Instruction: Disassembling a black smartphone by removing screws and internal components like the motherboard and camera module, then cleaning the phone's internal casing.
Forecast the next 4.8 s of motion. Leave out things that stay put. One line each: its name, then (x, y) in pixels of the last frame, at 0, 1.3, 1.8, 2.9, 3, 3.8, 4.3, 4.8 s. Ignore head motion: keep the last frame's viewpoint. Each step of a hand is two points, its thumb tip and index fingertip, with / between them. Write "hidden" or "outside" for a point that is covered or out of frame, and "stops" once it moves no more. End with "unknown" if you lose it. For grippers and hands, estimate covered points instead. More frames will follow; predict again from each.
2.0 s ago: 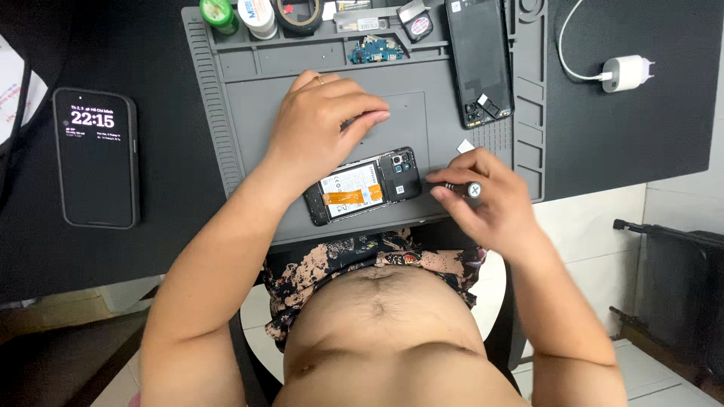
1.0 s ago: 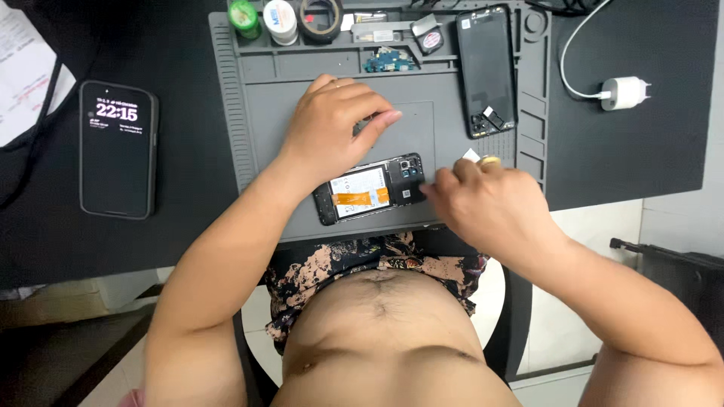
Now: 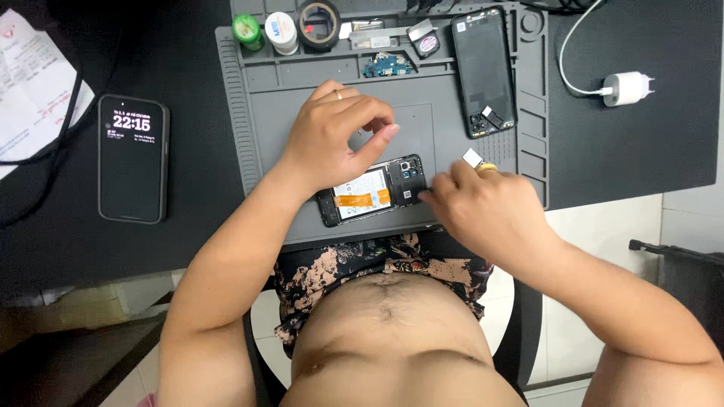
gray precision screwdriver: hidden (458, 108) (456, 105) (462, 154) (460, 154) hidden hidden hidden
left hand: (393, 126)/(393, 128) (395, 116)/(392, 115) (393, 115)/(391, 116) (396, 110)/(397, 109) (387, 103)/(390, 104) (357, 75)/(360, 81) (357, 79)/(360, 84) (358, 83)/(361, 86)
right hand: (436, 192)/(449, 191) (445, 114)/(442, 103) (441, 108)/(437, 101) (454, 153)/(450, 152) (452, 153)/(448, 151) (432, 156)/(457, 152) (416, 161)/(454, 161) (454, 169)/(441, 162)

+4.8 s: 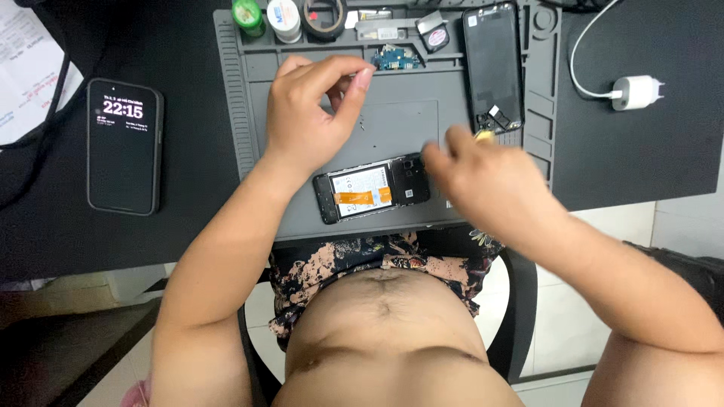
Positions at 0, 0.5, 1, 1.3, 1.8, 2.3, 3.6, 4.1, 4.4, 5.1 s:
gray precision screwdriver: hidden hidden (491, 96) (474, 100) (473, 101) (479, 85) (463, 108) (465, 109) (461, 107) (463, 151)
left hand: (366, 75)/(369, 78) (365, 75)/(367, 83) (370, 75)/(372, 85) (374, 78)/(378, 86) (383, 86)/(380, 94) (394, 99)/(392, 107) (405, 120)/(405, 119) (405, 117)/(405, 118) (404, 119)/(404, 116) (403, 108)/(400, 113)
right hand: (459, 168)/(447, 160) (430, 165)/(451, 168) (470, 102)/(484, 87) (456, 101)/(462, 95) (460, 102)/(465, 96) (473, 90)/(467, 81) (453, 114)/(448, 104) (453, 113)/(451, 104) (450, 113)/(447, 104) (450, 150)/(451, 147)

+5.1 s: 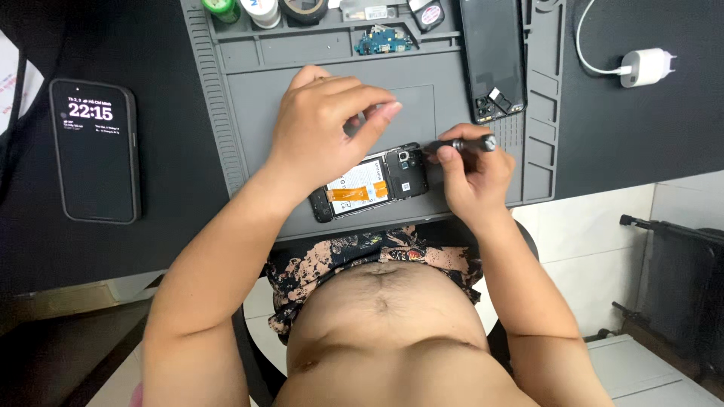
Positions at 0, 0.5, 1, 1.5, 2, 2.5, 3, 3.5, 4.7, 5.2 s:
gray precision screwdriver: (459, 145) (446, 150) (443, 144) (440, 137) (436, 129) (408, 106) (467, 89) (465, 91) (457, 93) (475, 124)
left hand: (394, 104)/(390, 109) (390, 100)/(386, 107) (382, 96)/(379, 106) (383, 99)/(378, 109) (376, 91)/(376, 103) (366, 90)/(370, 98) (409, 133)/(408, 115) (407, 125)/(401, 121) (401, 116)/(388, 122) (390, 111)/(395, 100)
right hand: (446, 145)/(447, 140) (426, 152)/(433, 143) (414, 157)/(441, 151) (403, 152)/(445, 157) (407, 137)/(410, 131) (387, 118)/(388, 115) (464, 95)/(451, 84) (461, 100)/(449, 88) (441, 98)/(439, 89) (449, 129)/(447, 121)

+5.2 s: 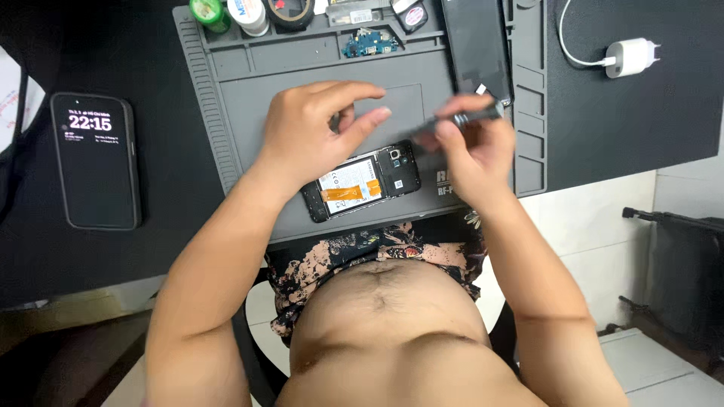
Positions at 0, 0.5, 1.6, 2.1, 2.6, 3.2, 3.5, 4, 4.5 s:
gray precision screwdriver: (462, 118) (464, 185) hidden hidden (432, 193) (400, 95) (385, 98) (441, 78) (445, 77)
left hand: (378, 108)/(382, 97) (375, 98)/(370, 106) (365, 90)/(360, 104) (363, 91)/(358, 105) (361, 88)/(356, 104) (347, 74)/(343, 91) (349, 81)/(347, 94) (396, 127)/(391, 100) (392, 117)/(394, 115)
right hand: (437, 124)/(435, 116) (452, 185)/(453, 180) (443, 202)/(448, 205) (429, 201)/(456, 195) (425, 202)/(464, 199) (374, 106)/(380, 99) (364, 110)/(366, 102) (441, 78)/(427, 75) (445, 78)/(431, 74)

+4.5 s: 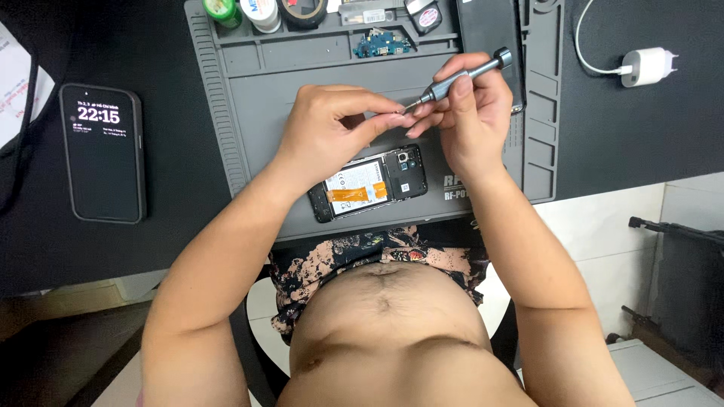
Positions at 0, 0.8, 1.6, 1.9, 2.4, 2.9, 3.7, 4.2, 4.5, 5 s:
gray precision screwdriver: (458, 80) (459, 78) (459, 80) (461, 83) (458, 83) (460, 82) (468, 79) (449, 205) (446, 206) (441, 213)
left hand: (403, 118)/(405, 117) (399, 123)/(405, 120) (404, 123)/(407, 128) (406, 127)/(408, 121) (403, 124)/(404, 131) (405, 123)/(404, 129) (404, 122)/(401, 126) (383, 98)/(396, 105) (379, 93)/(389, 97) (382, 94)/(392, 98)
right hand: (459, 81)/(444, 77) (456, 74)/(442, 80) (458, 79)/(443, 80) (459, 84)/(441, 83) (458, 85)/(441, 81) (460, 83)/(444, 83) (468, 78)/(452, 78) (429, 203)/(433, 194) (429, 207)/(435, 198) (421, 209)/(419, 201)

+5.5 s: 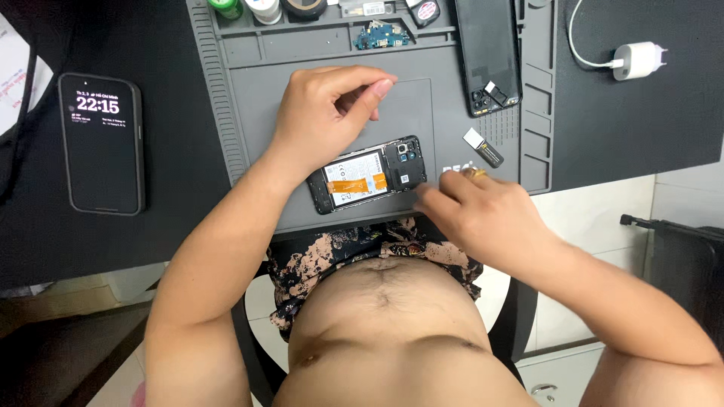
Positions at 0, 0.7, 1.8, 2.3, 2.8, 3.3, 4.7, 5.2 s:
gray precision screwdriver: hidden hidden hidden (477, 53) (464, 72) (466, 105) stops
left hand: (385, 84)/(393, 88) (389, 93)/(393, 95) (278, 25)/(285, 63) (389, 109)/(400, 101) (390, 91)/(396, 82) (391, 99)/(404, 98) (394, 104)/(404, 105) (396, 106)/(404, 104)
right hand: (422, 198)/(434, 197) (406, 215)/(442, 203) (457, 210)/(436, 212) (475, 44)/(465, 42) (458, 76)/(456, 67) (454, 112)/(448, 98) stops

